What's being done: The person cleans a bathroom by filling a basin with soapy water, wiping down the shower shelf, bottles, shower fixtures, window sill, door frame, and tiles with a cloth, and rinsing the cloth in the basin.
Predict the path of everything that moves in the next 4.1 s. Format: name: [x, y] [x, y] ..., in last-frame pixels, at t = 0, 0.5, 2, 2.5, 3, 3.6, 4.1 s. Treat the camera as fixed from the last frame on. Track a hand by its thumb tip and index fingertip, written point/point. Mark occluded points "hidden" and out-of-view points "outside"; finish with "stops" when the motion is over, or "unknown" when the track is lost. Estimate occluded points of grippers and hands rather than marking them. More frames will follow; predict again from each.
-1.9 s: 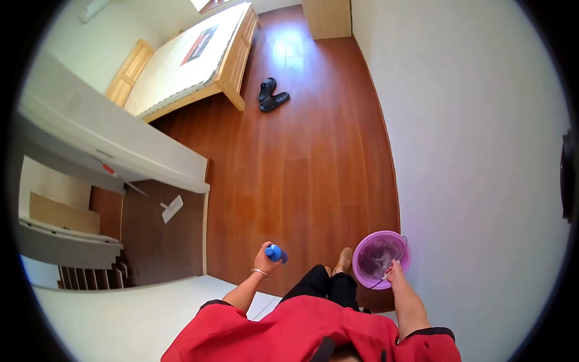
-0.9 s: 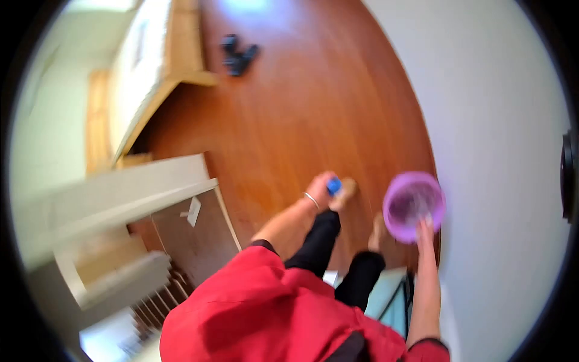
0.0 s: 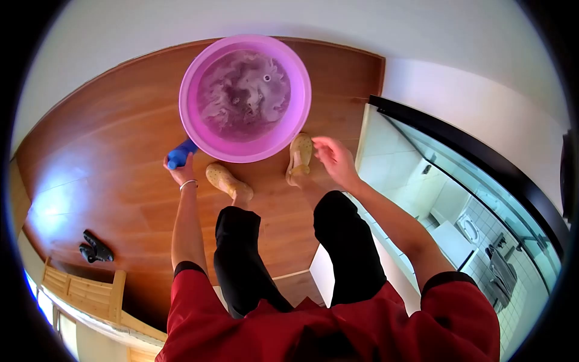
brown cloth: hidden hidden [258, 131] [239, 108] [286, 129] [254, 119] [253, 137]
left hand: [190, 153]/[166, 154] [223, 156]/[220, 144] [279, 163]/[260, 167] [236, 118]/[224, 110] [250, 99]/[267, 100] [278, 125]/[271, 128] [235, 141]/[248, 124]
right hand: [318, 151]/[314, 140] [241, 115]/[244, 99] [247, 134]/[236, 112] [260, 106]/[260, 98] [329, 140]/[327, 119] [241, 107]/[249, 102] [263, 87]/[236, 101]

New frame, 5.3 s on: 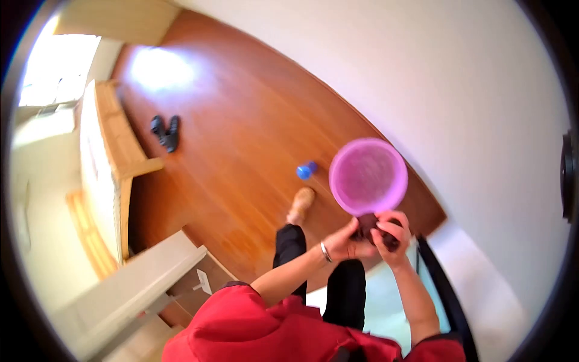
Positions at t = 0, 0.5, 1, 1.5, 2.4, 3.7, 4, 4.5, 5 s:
brown cloth: [373, 230] [375, 234] hidden hidden [409, 357] outside outside outside outside
black-framed frosted glass door: [434, 285] [434, 285] [434, 285] [434, 285] [434, 285] hidden hidden [509, 337] outside
left hand: [354, 217]/[373, 221] [367, 251]/[388, 254] [368, 236]/[371, 234] [360, 245]/[364, 244] [420, 353]/[415, 344] outside outside outside outside
right hand: [375, 229]/[381, 223] [374, 194]/[366, 206] [369, 187]/[367, 186] [373, 185]/[374, 181] outside/[415, 357] outside outside outside outside

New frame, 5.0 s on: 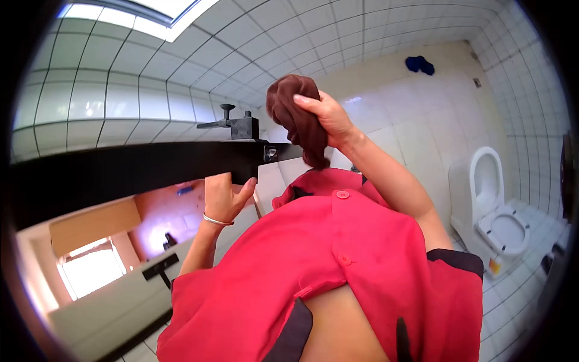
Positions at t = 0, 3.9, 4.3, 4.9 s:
brown cloth: [297, 116] [272, 129] [262, 128] [298, 138]
black-framed frosted glass door: [136, 167] hidden [152, 197] [174, 165]
right hand: [299, 97]/[289, 93] [261, 117]/[259, 139] [265, 137]/[284, 146] [280, 143]/[279, 147]

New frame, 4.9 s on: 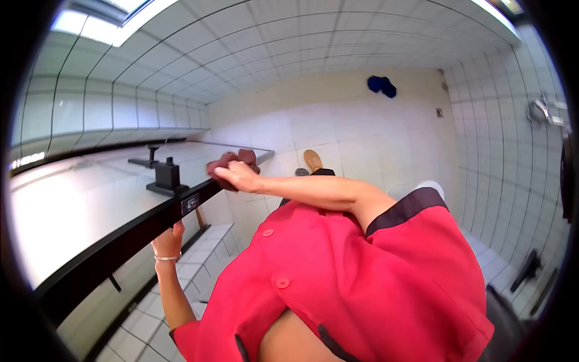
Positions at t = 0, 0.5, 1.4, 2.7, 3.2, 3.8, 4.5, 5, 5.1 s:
brown cloth: [233, 168] [333, 174] [492, 110] [505, 27] [518, 61] [517, 60] [514, 63] [517, 68] [519, 66]
black-framed frosted glass door: [113, 204] [150, 193] hidden hidden hidden hidden hidden hidden hidden
left hand: [177, 218]/[172, 208] [247, 233]/[234, 222] [485, 86]/[480, 79] [509, 33]/[505, 24] [520, 68]/[520, 66] [518, 69]/[519, 65] [517, 66]/[517, 64] [518, 72]/[520, 71] [518, 71]/[520, 71]
right hand: [214, 174]/[214, 173] [333, 152]/[318, 159] [506, 133]/[505, 126] [510, 102]/[508, 101] [506, 106]/[504, 106] [502, 122]/[501, 123] stops

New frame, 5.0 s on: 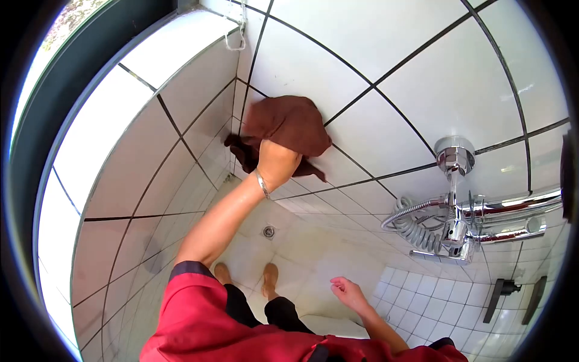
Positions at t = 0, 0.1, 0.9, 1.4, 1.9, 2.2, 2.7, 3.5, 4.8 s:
brown cloth: [283, 129] [285, 112] [382, 174] [484, 132] [371, 109] [356, 233] [514, 267] [352, 247] [279, 219]
round metal drain cover: [250, 192] [250, 192] [250, 192] [250, 192] [250, 192] [250, 192] [250, 192] [250, 192] [228, 228]
left hand: [297, 137]/[300, 127] [296, 133]/[300, 123] [393, 185]/[395, 176] [472, 150]/[480, 141] [388, 154]/[394, 145] [364, 252]/[374, 243] [387, 313]/[391, 301] [207, 313]/[206, 317] [223, 230]/[223, 226]

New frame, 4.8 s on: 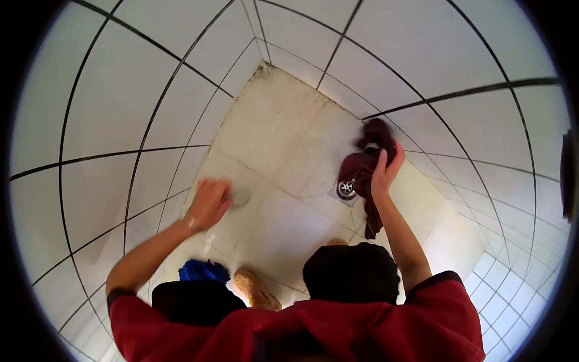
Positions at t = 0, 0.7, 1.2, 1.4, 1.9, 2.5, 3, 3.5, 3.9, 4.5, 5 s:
brown cloth: [366, 167] [347, 156] [286, 132] [280, 98] [285, 128] [258, 136] [232, 143] [212, 147] [181, 102] [228, 93] [225, 169]
round metal drain cover: [238, 196] [205, 250] [191, 262] [189, 275] [192, 269] [190, 282] [182, 285] [184, 280] [183, 294] [180, 286] [181, 278]
left hand: [229, 200]/[227, 192] [206, 249]/[199, 242] [198, 263]/[190, 256] [196, 278]/[187, 272] [200, 266]/[191, 260] [197, 278]/[187, 271] [192, 274]/[183, 267] [195, 266]/[187, 259] [195, 260]/[185, 255] [198, 263]/[188, 257] [198, 269]/[190, 262]
right hand: [361, 151]/[364, 140] [343, 148]/[348, 137] [258, 126]/[256, 117] [267, 90]/[272, 72] [243, 124]/[236, 117] [249, 99]/[252, 87] [201, 89]/[217, 74] [227, 80]/[232, 75] outside [217, 60]/[224, 48] [232, 157]/[231, 150]

